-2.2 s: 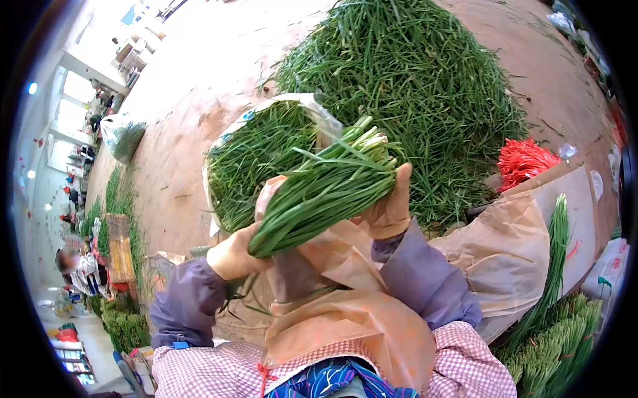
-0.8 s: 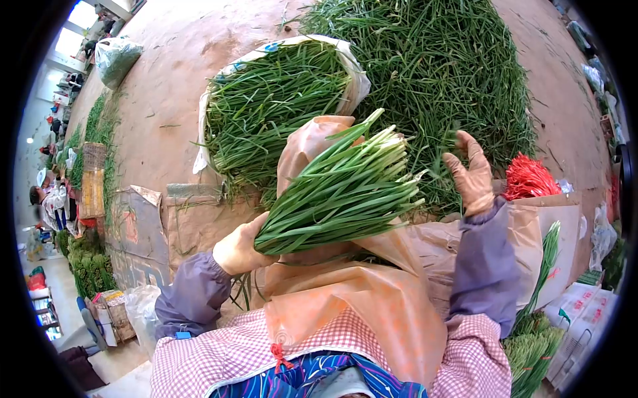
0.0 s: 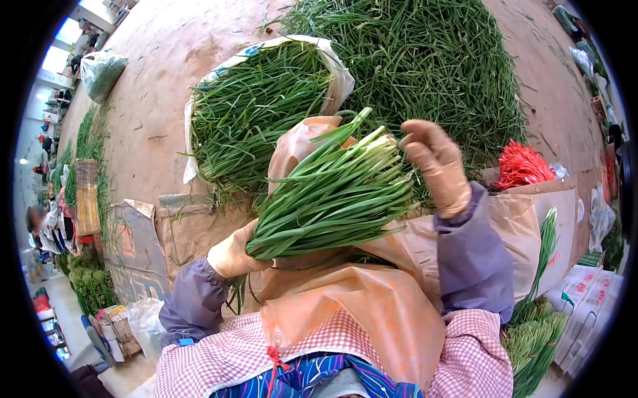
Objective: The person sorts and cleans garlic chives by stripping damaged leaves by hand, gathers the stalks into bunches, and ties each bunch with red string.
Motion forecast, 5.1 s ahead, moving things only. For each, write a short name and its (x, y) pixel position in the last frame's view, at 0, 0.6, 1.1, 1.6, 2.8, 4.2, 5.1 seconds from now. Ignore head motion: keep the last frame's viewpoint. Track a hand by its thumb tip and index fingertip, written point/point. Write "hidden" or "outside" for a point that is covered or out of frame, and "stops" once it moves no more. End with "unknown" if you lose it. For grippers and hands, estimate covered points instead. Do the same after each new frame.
thick bunch of garlic chives: (331, 197) (332, 198) (324, 202) (325, 210) (335, 215) (342, 218) (343, 219)
right hand: (407, 144)/(406, 134) (403, 173)/(406, 182) (375, 201)/(383, 173) (440, 143)/(436, 140) (484, 129)/(477, 127) (495, 159)/(502, 157) (434, 136)/(428, 134)

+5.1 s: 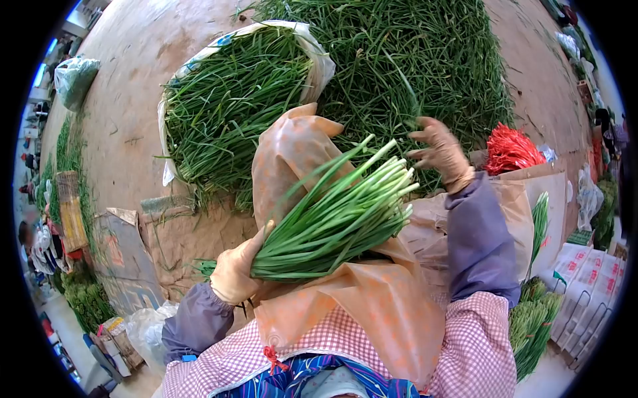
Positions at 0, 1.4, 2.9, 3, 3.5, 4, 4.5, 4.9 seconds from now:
thick bunch of garlic chives: (334, 219) (309, 200) (315, 193) (313, 193) (313, 194) (313, 193) (305, 191) (301, 188)
left hand: (271, 273)/(269, 221) (274, 284)/(274, 238) (277, 287)/(280, 258) (277, 285)/(279, 258) (277, 285)/(277, 258) (280, 286)/(277, 266) (275, 287)/(275, 269) (271, 287)/(275, 266)
right hand: (427, 125)/(418, 121) (390, 176)/(381, 167) (446, 185)/(448, 168) (404, 202)/(413, 181) (440, 169)/(437, 162) (403, 205)/(411, 194) (392, 258)/(394, 251) (403, 197)/(405, 178)

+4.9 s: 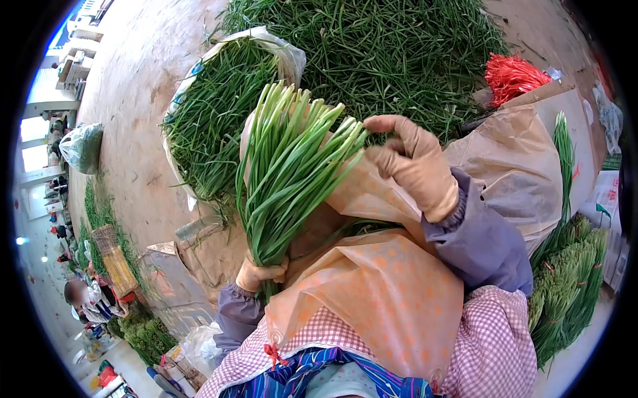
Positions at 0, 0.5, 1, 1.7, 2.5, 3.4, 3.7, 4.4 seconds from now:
thick bunch of garlic chives: (289, 174) (290, 174) (297, 175) (299, 172) (482, 78) (567, 169) (570, 155) hidden
left hand: (282, 275)/(284, 254) (281, 274)/(285, 247) (292, 268)/(284, 243) (292, 263)/(280, 233) (430, 196)/(428, 136) (479, 225)/(488, 189) (385, 225)/(393, 181) (270, 207)/(241, 201)
right hand: (365, 150)/(368, 131) (367, 161)/(345, 148) (361, 163)/(368, 154) (411, 156)/(414, 127) (479, 136)/(451, 102) (552, 188)/(559, 177) (570, 183)/(582, 175) (227, 189)/(215, 182)

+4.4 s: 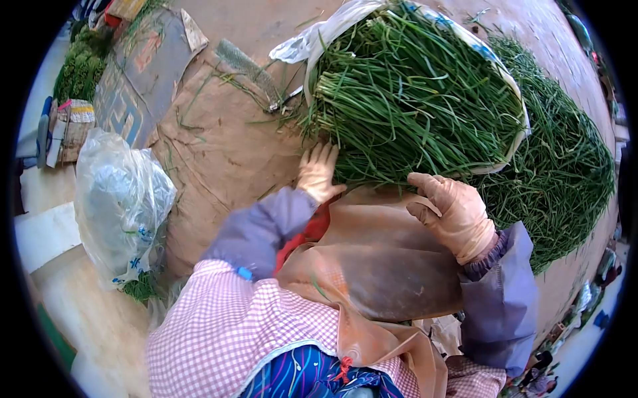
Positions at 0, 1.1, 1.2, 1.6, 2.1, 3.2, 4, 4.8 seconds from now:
thin bunch of garlic chives: hidden (412, 166) (405, 171) (445, 137) (455, 290) (441, 317) (438, 314) (426, 309)
left hand: (343, 187)/(336, 146) (343, 199)/(356, 185) (348, 173)/(357, 171) (351, 112)/(362, 115) (413, 68)/(426, 74) (400, 349)/(411, 323) (390, 339)/(405, 305) (386, 339)/(396, 304)
right hand: (415, 209)/(415, 179) (345, 192)/(323, 147) (352, 182)/(334, 138) (443, 119)/(453, 101) (546, 278)/(548, 254) (526, 318)/(525, 314) (527, 318)/(523, 312) (514, 308)/(515, 304)

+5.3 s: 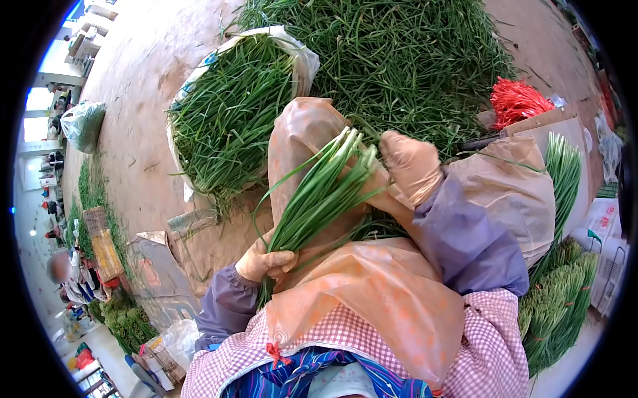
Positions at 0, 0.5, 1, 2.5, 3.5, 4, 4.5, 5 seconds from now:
thin bunch of garlic chives: (317, 199) (314, 197) (319, 193) (343, 199) (379, 195) (471, 117) (582, 207) (571, 209)
left hand: (291, 258)/(302, 228) (287, 252)/(301, 241) (289, 250)/(302, 239) (318, 257)/(321, 213) (442, 171)/(446, 154) (490, 80)/(487, 68) (557, 86)/(559, 88) (556, 161)/(549, 156)
right hand: (382, 146)/(386, 136) (353, 154)/(346, 150) (368, 144)/(362, 145) (386, 127)/(361, 116) (536, 60)/(501, 24) (444, 146)/(511, 104) (576, 232)/(578, 187) (571, 198)/(574, 193)

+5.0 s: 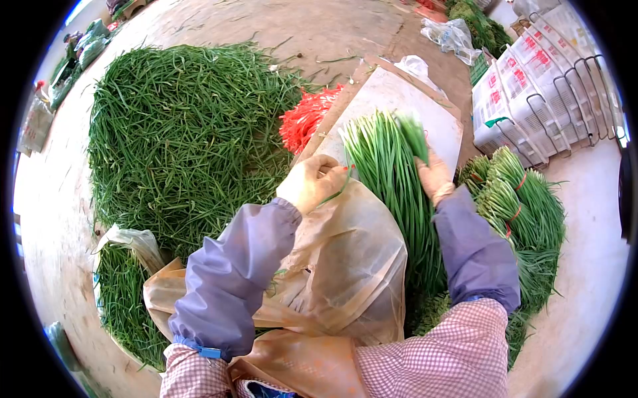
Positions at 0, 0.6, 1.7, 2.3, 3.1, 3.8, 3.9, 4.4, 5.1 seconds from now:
thick bunch of garlic chives: (391, 179) (362, 168) (379, 187) (377, 153) hidden hidden hidden hidden hidden
thin bunch of garlic chives: (424, 164) (383, 170) (400, 183) hidden hidden hidden hidden hidden hidden
leafy bunch of garlic chives: hidden hidden hidden hidden (158, 343) (130, 331) (128, 328) (139, 351) (115, 258)
left hand: (340, 172)/(335, 169) (350, 177)/(350, 173) (355, 232)/(359, 227) (204, 342)/(204, 322) (172, 371)/(168, 369) (159, 375)/(158, 377) (153, 369)/(148, 370) (137, 346)/(127, 344) (145, 345)/(134, 331)
right hand: (414, 158)/(416, 146) (358, 189)/(393, 137) (377, 179)/(389, 135) (394, 145)/(395, 138) (159, 353)/(143, 344) (139, 329)/(127, 324) (139, 327)/(126, 322) (132, 341)/(115, 328) (77, 224)/(73, 208)

